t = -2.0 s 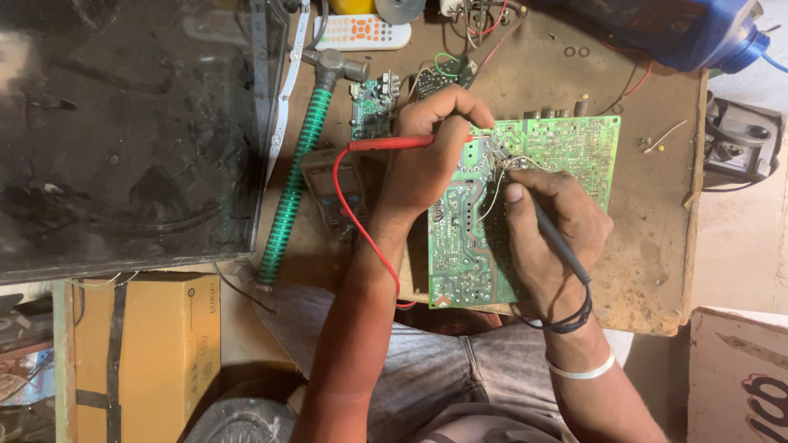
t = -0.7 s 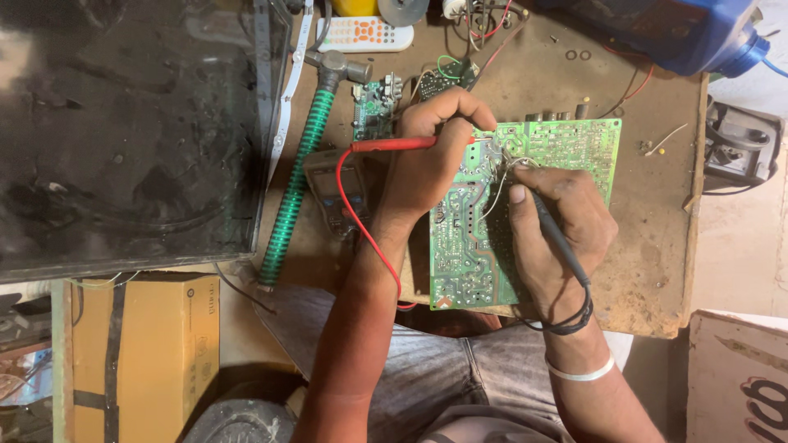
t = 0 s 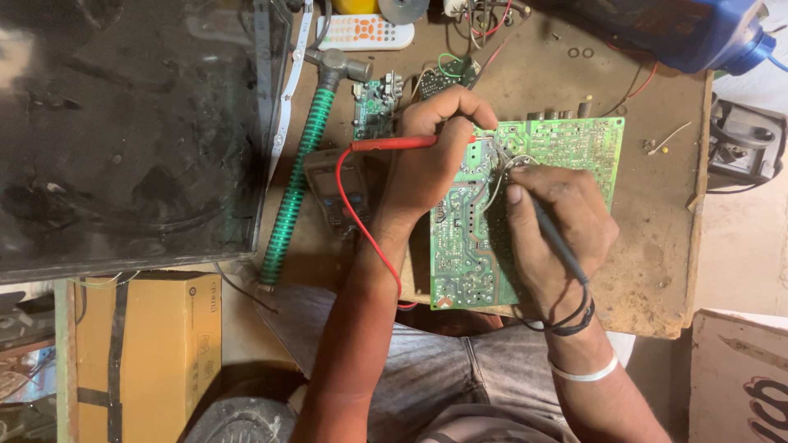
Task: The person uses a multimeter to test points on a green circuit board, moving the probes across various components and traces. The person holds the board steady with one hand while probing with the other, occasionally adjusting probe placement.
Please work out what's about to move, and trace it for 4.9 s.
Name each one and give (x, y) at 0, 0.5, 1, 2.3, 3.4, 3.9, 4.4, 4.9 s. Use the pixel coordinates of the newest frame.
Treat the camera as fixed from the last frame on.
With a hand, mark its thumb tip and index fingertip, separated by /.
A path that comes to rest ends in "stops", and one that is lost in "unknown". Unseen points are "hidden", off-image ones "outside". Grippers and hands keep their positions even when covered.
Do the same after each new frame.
black multimeter probe: (550, 229) (550, 224) (546, 231) (547, 230) (566, 220) (578, 186) (560, 198) (557, 196)
left hand: (462, 122)/(486, 129) (459, 123)/(482, 128) (461, 122)/(485, 127) (462, 125)/(483, 129) (432, 77)/(486, 120) (421, 85)/(485, 126) stops
right hand: (512, 185)/(520, 176) (517, 181)/(523, 180) (509, 188)/(514, 175) (508, 186)/(513, 176) (519, 193)/(531, 177) (532, 169)/(525, 160) (522, 174)/(509, 171) (516, 170)/(506, 170)

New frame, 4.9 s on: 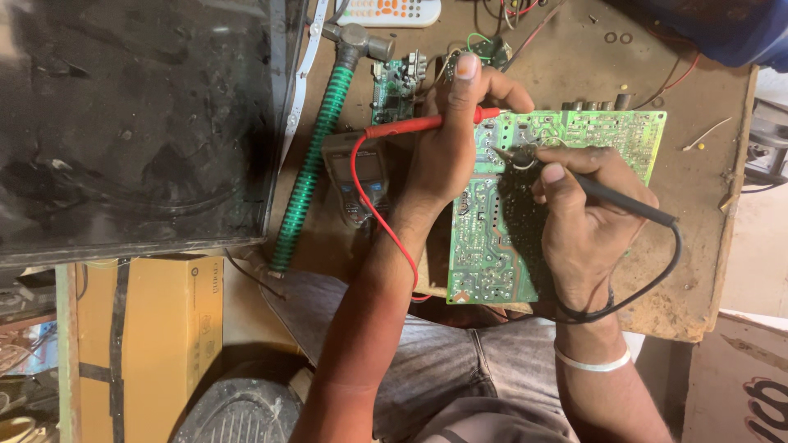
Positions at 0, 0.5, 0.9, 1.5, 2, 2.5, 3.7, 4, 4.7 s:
left hand: (464, 61)/(520, 113) (463, 62)/(516, 111) (467, 62)/(518, 111) (468, 64)/(516, 111) (465, 63)/(515, 110) (465, 64)/(517, 110) (473, 63)/(523, 110) (476, 63)/(523, 109) (480, 68)/(524, 109)

